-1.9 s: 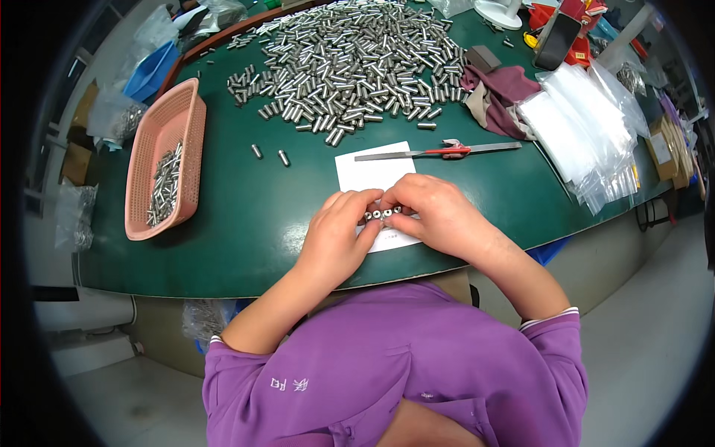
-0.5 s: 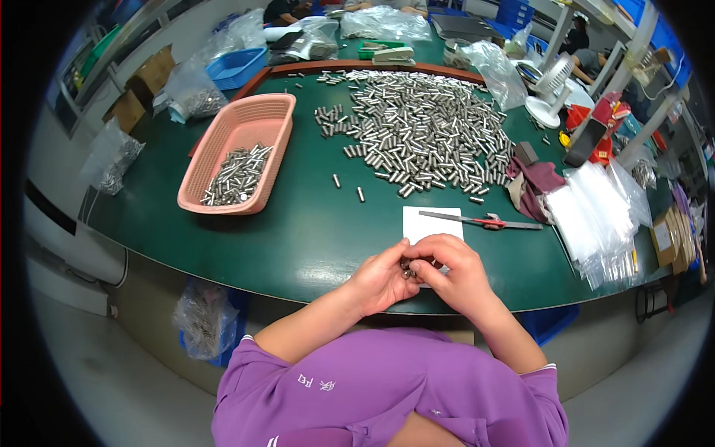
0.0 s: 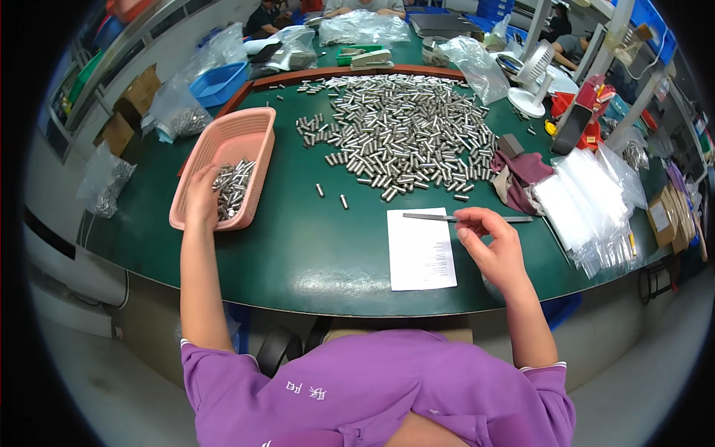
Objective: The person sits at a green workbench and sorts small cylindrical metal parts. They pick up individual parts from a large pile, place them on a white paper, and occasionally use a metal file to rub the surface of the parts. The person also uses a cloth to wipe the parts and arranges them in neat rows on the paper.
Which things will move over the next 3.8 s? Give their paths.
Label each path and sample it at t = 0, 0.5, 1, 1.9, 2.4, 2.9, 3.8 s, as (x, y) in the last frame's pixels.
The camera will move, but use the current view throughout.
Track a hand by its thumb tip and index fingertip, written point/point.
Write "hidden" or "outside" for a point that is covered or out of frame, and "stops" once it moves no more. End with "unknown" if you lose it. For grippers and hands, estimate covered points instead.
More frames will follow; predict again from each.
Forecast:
bunch of metal cylinders: hidden hidden (415, 147) (424, 233) (419, 243) (412, 247) (414, 250)
left hand: (212, 166)/(214, 163) (364, 168)/(367, 156) (407, 151)/(411, 141) (408, 238)/(410, 232) (393, 267)/(405, 241) (380, 254)/(388, 246) (376, 260)/(392, 240)
right hand: (461, 232)/(459, 216) (451, 176)/(451, 159) (419, 153)/(415, 141) (428, 244)/(426, 232) (432, 253)/(428, 234) (429, 257)/(424, 245) (434, 265)/(434, 242)

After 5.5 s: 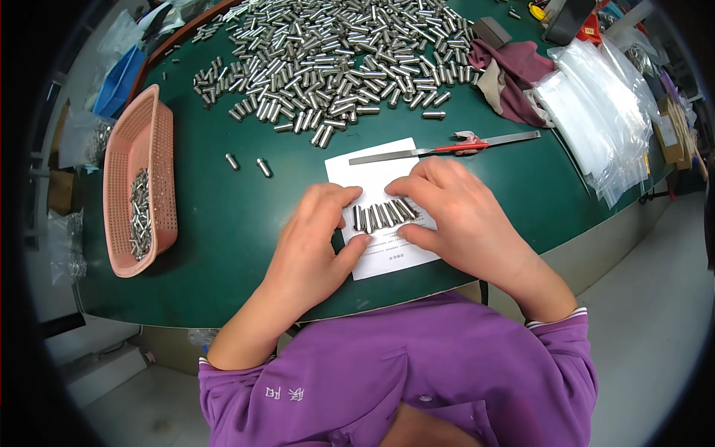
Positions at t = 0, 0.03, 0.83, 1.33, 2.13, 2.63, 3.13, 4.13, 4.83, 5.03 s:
red-handled metal file: (419, 152) (419, 152) (419, 152) (418, 153) (405, 168) (399, 174) (390, 183) (429, 156) (425, 156) (388, 178)
small metal cylinder: (357, 218) (357, 218) (362, 203) (355, 196) (343, 189) (342, 188) (355, 196) (339, 190) (338, 188) (348, 190)
left hand: (357, 239)/(359, 194) (358, 239)/(359, 194) (364, 224)/(362, 184) (355, 215)/(352, 177) (349, 207)/(336, 163) (350, 207)/(338, 167) (361, 214)/(347, 177) (349, 209)/(335, 170) (349, 206)/(335, 167) (355, 209)/(341, 169)
right hand: (413, 230)/(403, 196) (412, 229)/(401, 197) (386, 222)/(374, 195) (429, 162)/(425, 147) (410, 165)/(426, 165) (402, 173)/(420, 175) (393, 183)/(407, 180) (422, 159)/(436, 158) (418, 159)/(431, 159) (393, 176)/(409, 174)

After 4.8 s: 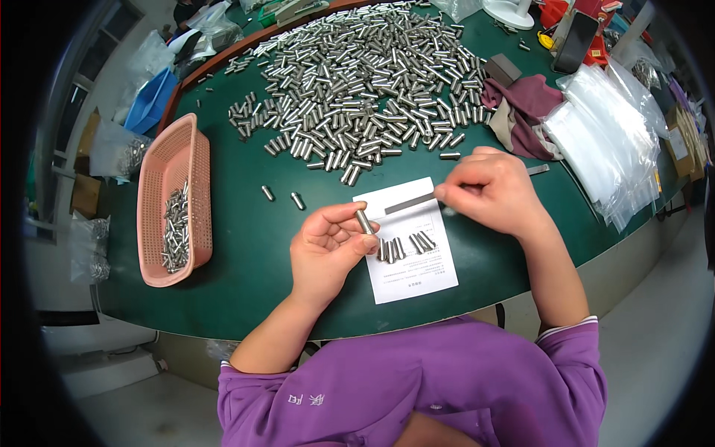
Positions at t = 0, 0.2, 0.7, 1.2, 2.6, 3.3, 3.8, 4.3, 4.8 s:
red-handled metal file: (441, 193) (409, 213) (433, 198) (442, 192) (443, 180) (435, 180) stops
bunch of metal cylinders: (406, 246) (406, 246) (406, 246) (406, 246) (406, 246) (408, 245) (404, 245) (397, 246) (388, 248)
left hand: (374, 237)/(361, 202) (379, 240)/(367, 205) (376, 240)/(364, 206) (375, 236)/(363, 203) (370, 232)/(359, 200) (401, 264)/(401, 235) (384, 274)/(381, 222) (372, 275)/(375, 224) (365, 272)/(370, 224)
right hand: (434, 196)/(447, 195) (413, 212)/(427, 209) (427, 203)/(442, 200) (437, 197)/(449, 195) (442, 180)/(454, 177) (445, 237)/(448, 229) (438, 247)/(444, 238) (431, 254)/(436, 242) (429, 266)/(422, 251)

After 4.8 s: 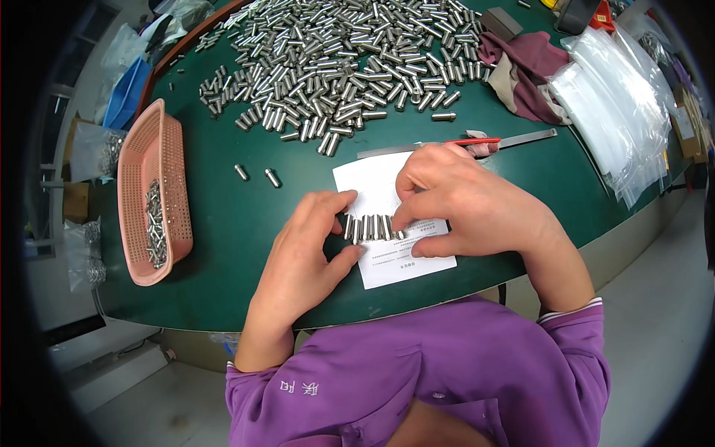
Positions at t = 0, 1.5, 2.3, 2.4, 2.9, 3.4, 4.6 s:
bunch of metal cylinders: (374, 228) (391, 224) (398, 222) (397, 222) (396, 222) (400, 220) (412, 211)
left hand: (352, 253)/(354, 199) (370, 256)/(373, 195) (387, 252)/(378, 205) (379, 251)/(375, 209) (368, 249)/(367, 216) (376, 246)/(374, 217) (383, 239)/(361, 167)
right hand: (424, 245)/(414, 229) (437, 225)/(439, 210) (444, 224)/(440, 204) (443, 226)/(439, 206) (419, 236)/(405, 207) (420, 234)/(405, 201) (436, 218)/(419, 194)

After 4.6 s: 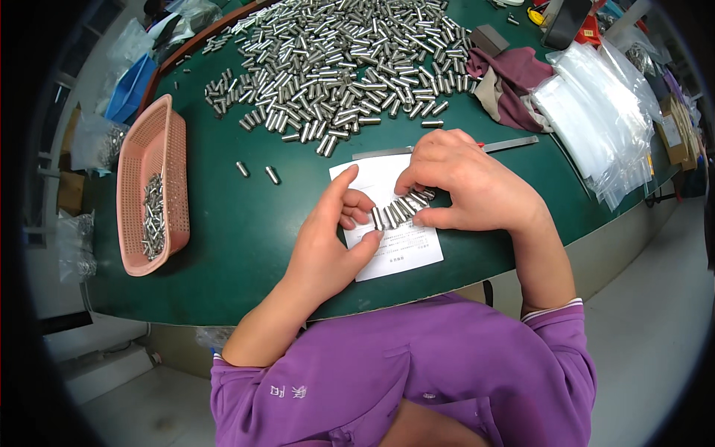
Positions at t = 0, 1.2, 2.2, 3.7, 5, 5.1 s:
maroon and beige cloth: (509, 87) (509, 87) (509, 87) (509, 87) (410, 193) (409, 201)
bunch of metal cylinders: (402, 209) (398, 209) (410, 203) (390, 219) hidden hidden
left hand: (374, 237)/(356, 168) (367, 245)/(368, 197) (387, 246)/(401, 206) (399, 225)/(383, 163) (307, 185)/(289, 130) (302, 180)/(289, 132)
right hand: (424, 217)/(408, 193) (429, 210)/(433, 193) (437, 204)/(428, 181) (500, 166)/(501, 133) (360, 220)/(351, 167) (360, 230)/(352, 175)

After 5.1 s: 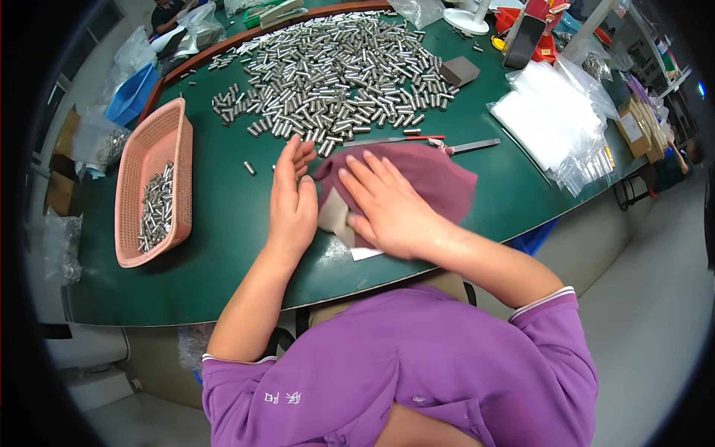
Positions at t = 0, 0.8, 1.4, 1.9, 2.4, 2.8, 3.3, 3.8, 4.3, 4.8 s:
maroon and beige cloth: (395, 196) (390, 194) (518, 90) (485, 115) stops
bunch of metal cylinders: hidden hidden (369, 195) (369, 195) (372, 197) (373, 201) (373, 201) (374, 208) stops
left hand: (304, 177)/(296, 135) (302, 171)/(299, 138) (349, 204)/(353, 163) (337, 203)/(347, 175) (336, 207)/(353, 188) (341, 209)/(352, 165) (348, 212)/(352, 158) (349, 213)/(352, 154) stops
right hand: (354, 222)/(347, 174) (348, 201)/(341, 166) (542, 61)/(540, 47) (392, 193)/(389, 185) (392, 192)/(396, 183) (401, 227)/(401, 202) (402, 224)/(400, 198) (400, 228)/(395, 202) (395, 227)/(387, 195) (387, 190)/(378, 182)

